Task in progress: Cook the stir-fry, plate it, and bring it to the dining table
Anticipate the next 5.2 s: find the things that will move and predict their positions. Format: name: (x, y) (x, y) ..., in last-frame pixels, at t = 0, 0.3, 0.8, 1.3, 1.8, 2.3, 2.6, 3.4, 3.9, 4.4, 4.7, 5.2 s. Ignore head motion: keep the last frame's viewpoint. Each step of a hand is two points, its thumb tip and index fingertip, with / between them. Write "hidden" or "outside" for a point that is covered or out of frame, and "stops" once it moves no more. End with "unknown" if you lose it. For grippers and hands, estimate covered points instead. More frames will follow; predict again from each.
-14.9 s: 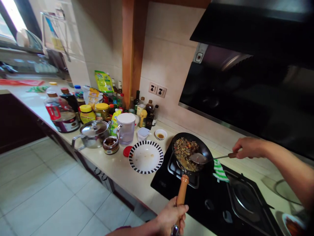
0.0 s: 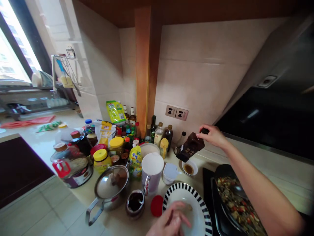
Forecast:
square dark soy sauce bottle: (191, 146) (205, 161) (209, 180) (191, 194) (180, 197) (199, 191) (203, 177) (199, 179) stops
left hand: (180, 216)/(183, 205) (192, 194)/(178, 165) (189, 184)/(205, 196) (173, 194)/(180, 197) (164, 195)/(165, 198) (183, 195)/(186, 196) (197, 194)/(187, 181) (181, 188)/(196, 188) (182, 188)/(194, 188) (183, 190)/(193, 190) (185, 191)/(190, 189) (186, 191)/(194, 194)
right hand: (196, 135)/(200, 134) (210, 135)/(214, 135) (210, 141)/(218, 148) (208, 160)/(213, 169) (204, 170)/(204, 177) (211, 158)/(211, 162) (209, 143)/(208, 140) (198, 145)/(203, 147) (197, 145)/(202, 148) stops

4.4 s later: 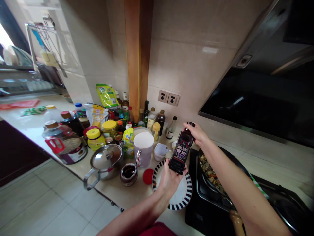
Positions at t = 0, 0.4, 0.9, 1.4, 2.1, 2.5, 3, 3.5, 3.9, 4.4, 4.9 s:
left hand: (169, 158)/(177, 158) (170, 159)/(175, 158) (171, 159)/(178, 161) (172, 160)/(178, 163) (171, 159)/(174, 157) (183, 175)/(175, 157) (181, 172)/(173, 157) (179, 171)/(171, 157) stops
right hand: (183, 124)/(187, 126) (183, 124)/(186, 126) (182, 124)/(186, 126) (181, 125)/(184, 127) (186, 123)/(187, 124) (188, 123)/(184, 122) (183, 128)/(182, 126) (181, 128)/(181, 130) (178, 131)/(179, 131) (177, 134)/(179, 132) (177, 136)/(178, 130)

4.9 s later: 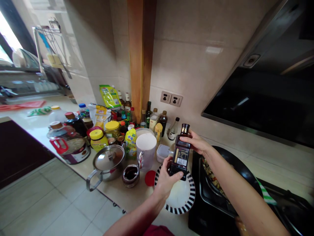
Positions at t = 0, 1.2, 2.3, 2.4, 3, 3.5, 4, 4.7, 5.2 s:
left hand: (182, 172)/(173, 157) (182, 173)/(173, 157) (178, 172)/(175, 162) (177, 173)/(178, 165) (176, 164)/(171, 155) (169, 162)/(180, 165) (168, 158)/(172, 155) (173, 164)/(173, 157) (174, 169)/(172, 159)
right hand: (180, 138)/(181, 132) (189, 141)/(181, 128) (184, 140)/(179, 133) (187, 141)/(179, 132) (182, 134)/(182, 133) (190, 138)/(180, 129) (181, 134)/(181, 133) (184, 131)/(179, 134) (182, 140)/(179, 137)

